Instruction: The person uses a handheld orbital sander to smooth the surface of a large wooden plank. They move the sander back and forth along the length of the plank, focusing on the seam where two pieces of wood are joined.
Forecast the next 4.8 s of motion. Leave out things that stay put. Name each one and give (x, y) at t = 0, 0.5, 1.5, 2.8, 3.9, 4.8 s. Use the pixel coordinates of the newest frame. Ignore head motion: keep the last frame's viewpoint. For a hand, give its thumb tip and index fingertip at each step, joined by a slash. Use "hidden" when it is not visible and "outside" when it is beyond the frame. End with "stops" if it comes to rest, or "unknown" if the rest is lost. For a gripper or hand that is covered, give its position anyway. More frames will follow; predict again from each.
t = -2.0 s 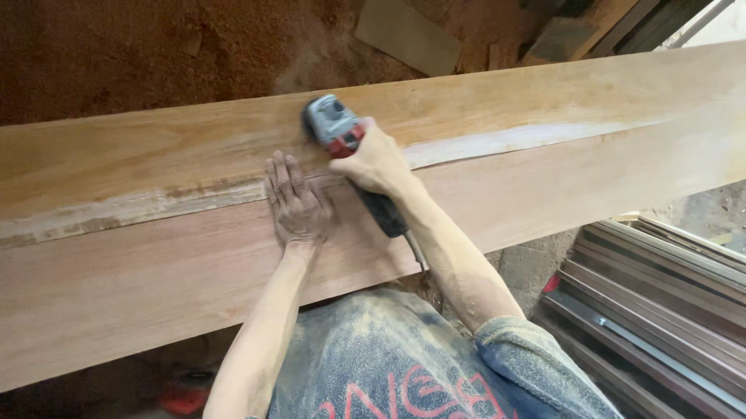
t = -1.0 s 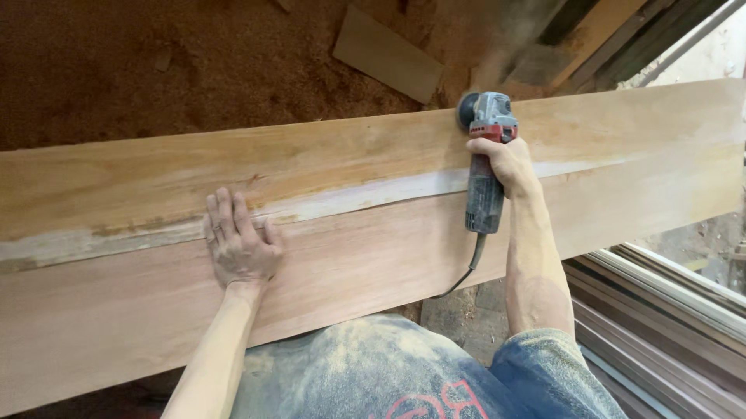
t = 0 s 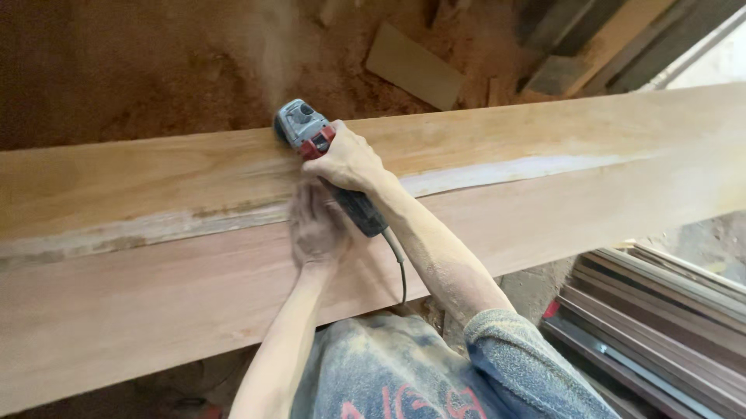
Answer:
gray and red corded handheld sander: (330, 165) (527, 152) (449, 225) (487, 285) (385, 339) (434, 301)
left hand: (329, 202)/(315, 181) (340, 202)/(315, 179) (352, 197)/(324, 162) (358, 234)/(345, 189) (277, 252)/(262, 215) (233, 240)/(216, 206)
right hand: (308, 170)/(329, 134) (508, 143)/(515, 131) (435, 232)/(454, 206) (471, 280)/(489, 259) (371, 354)/(392, 307) (412, 291)/(424, 275)

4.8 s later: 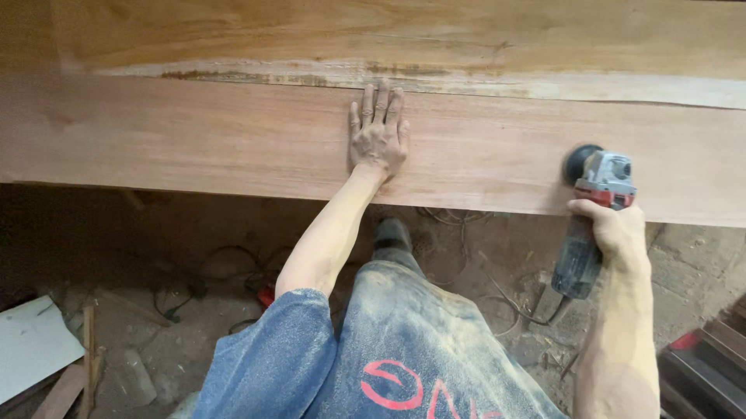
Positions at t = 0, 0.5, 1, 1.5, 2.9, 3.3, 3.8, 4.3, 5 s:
gray and red corded handheld sander: (594, 220) (500, 190) (548, 180) (566, 172) (499, 156) (390, 158) (527, 186) (462, 222) (456, 245)
left hand: (404, 124)/(396, 88) (412, 125)/(418, 95) (432, 123)/(415, 74) (435, 124)/(422, 76) (399, 133)/(391, 98) (339, 123)/(328, 87) (354, 127)/(336, 83) (359, 123)/(339, 76) (389, 150)/(376, 102)
right hand: (574, 205)/(588, 194) (476, 188)/(510, 166) (533, 169)/(559, 155) (549, 165)/(575, 154) (479, 149)/(503, 136) (371, 157)/(402, 133) (502, 171)/(518, 164) (442, 220)/(474, 205) (438, 244)/(468, 222)

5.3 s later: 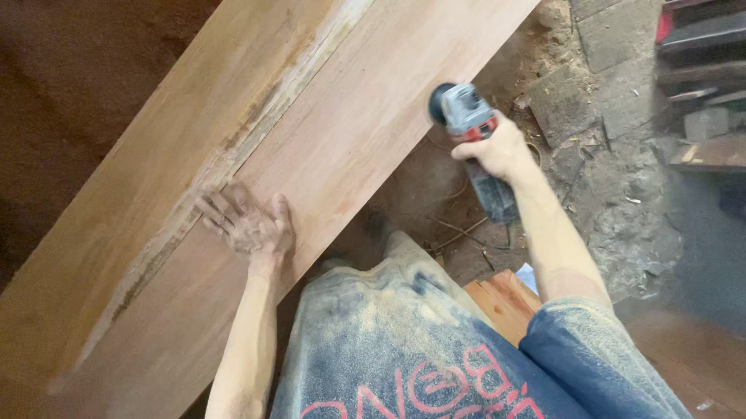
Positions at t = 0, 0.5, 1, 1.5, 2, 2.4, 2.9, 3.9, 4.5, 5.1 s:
gray and red corded handheld sander: (480, 149) (404, 186) (312, 282) (338, 240) (266, 267) (315, 212) (260, 292) (239, 314) (297, 279) (305, 298)
left hand: (281, 196)/(227, 175) (277, 195)/(235, 175) (198, 269)/(155, 253) (191, 265)/(150, 249) (177, 260)/(133, 249) (179, 264)/(139, 252) (159, 278)/(121, 266) (139, 281)/(129, 267) (180, 262)/(114, 267) (179, 260)/(119, 252)
right hand: (456, 155)/(475, 123) (381, 201)/(397, 161) (295, 303)/(307, 247) (316, 249)/(329, 219) (252, 280)/(253, 248) (295, 217)/(303, 199) (248, 311)/(251, 267) (226, 332)/(228, 288) (277, 297)/(288, 260) (294, 315)/(303, 270)

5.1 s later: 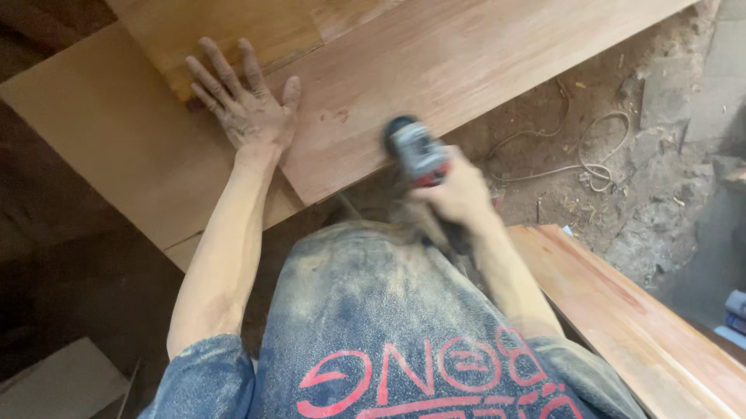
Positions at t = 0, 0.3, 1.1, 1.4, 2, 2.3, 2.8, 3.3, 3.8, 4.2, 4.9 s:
gray and red corded handheld sander: (431, 183) (417, 174) (472, 135) (518, 122) (511, 117) (415, 163) (366, 176) (419, 147) (306, 144) (478, 74) (507, 83)
left hand: (297, 85)/(239, 38) (318, 58)/(276, 15) (325, 68)/(269, 23) (326, 65)/(272, 21) (318, 58)/(259, 15) (297, 64)/(269, 33) (231, 85)/(231, 66) (267, 145)/(236, 133) (278, 138)/(242, 124) (284, 134)/(247, 110) (303, 125)/(264, 101)
right hand: (416, 195)/(436, 155) (400, 188)/(419, 144) (448, 147)/(472, 115) (486, 132)/(510, 100) (483, 126)/(508, 96) (401, 182)/(414, 131) (353, 198)/(366, 153) (397, 152)/(404, 131) (288, 159)/(303, 119) (449, 83)/(459, 56) (482, 86)/(485, 70)

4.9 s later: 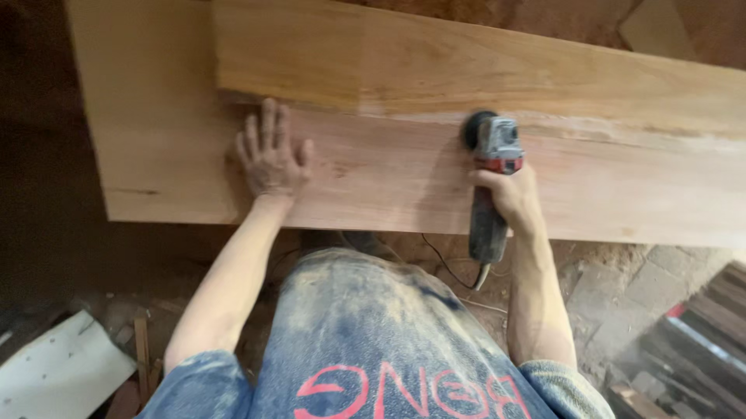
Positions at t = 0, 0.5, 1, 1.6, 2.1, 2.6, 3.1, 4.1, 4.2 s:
gray and red corded handheld sander: (494, 184) (385, 168) (529, 170) (441, 157) (297, 140) (244, 119) (237, 113) (499, 130) (462, 111)
left hand: (307, 143)/(281, 106) (325, 142)/(308, 101) (345, 147)/(314, 94) (328, 143)/(298, 100) (208, 119)/(175, 95) (211, 119)/(179, 108) (218, 120)/(183, 107) (320, 109)/(277, 62) (319, 107)/(275, 62)
right hand: (476, 178)/(481, 166) (368, 175)/(396, 146) (513, 162)/(524, 154) (420, 152)/(431, 134) (274, 146)/(298, 115) (217, 127)/(242, 94) (211, 123)/(234, 85) (484, 112)/(492, 106) (444, 96)/(455, 87)

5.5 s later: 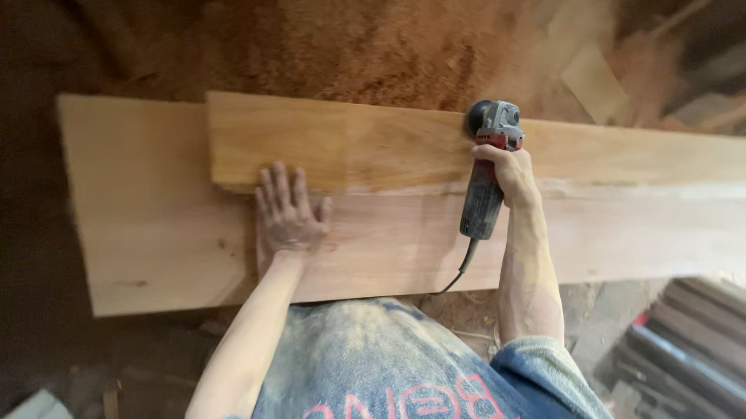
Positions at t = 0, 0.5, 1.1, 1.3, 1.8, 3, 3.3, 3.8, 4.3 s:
gray and red corded handheld sander: (490, 166) (310, 147) (247, 134) (251, 132) (250, 162) (354, 214) (308, 214) (367, 236) (501, 250)
left hand: (327, 197)/(297, 167) (315, 201)/(282, 176) (269, 195)/(239, 184) (267, 192)/(237, 182) (263, 188)/(227, 181) (240, 184)/(218, 166) (221, 183)/(202, 165) (312, 192)/(298, 167) (326, 196)/(305, 160)
right hand: (478, 149)/(483, 147) (283, 148)/(293, 130) (224, 144)/(233, 128) (229, 146)/(232, 128) (230, 174)/(231, 147) (335, 210)/(347, 200) (286, 216)/(315, 195) (351, 234)/(374, 216) (494, 236)/(497, 236)

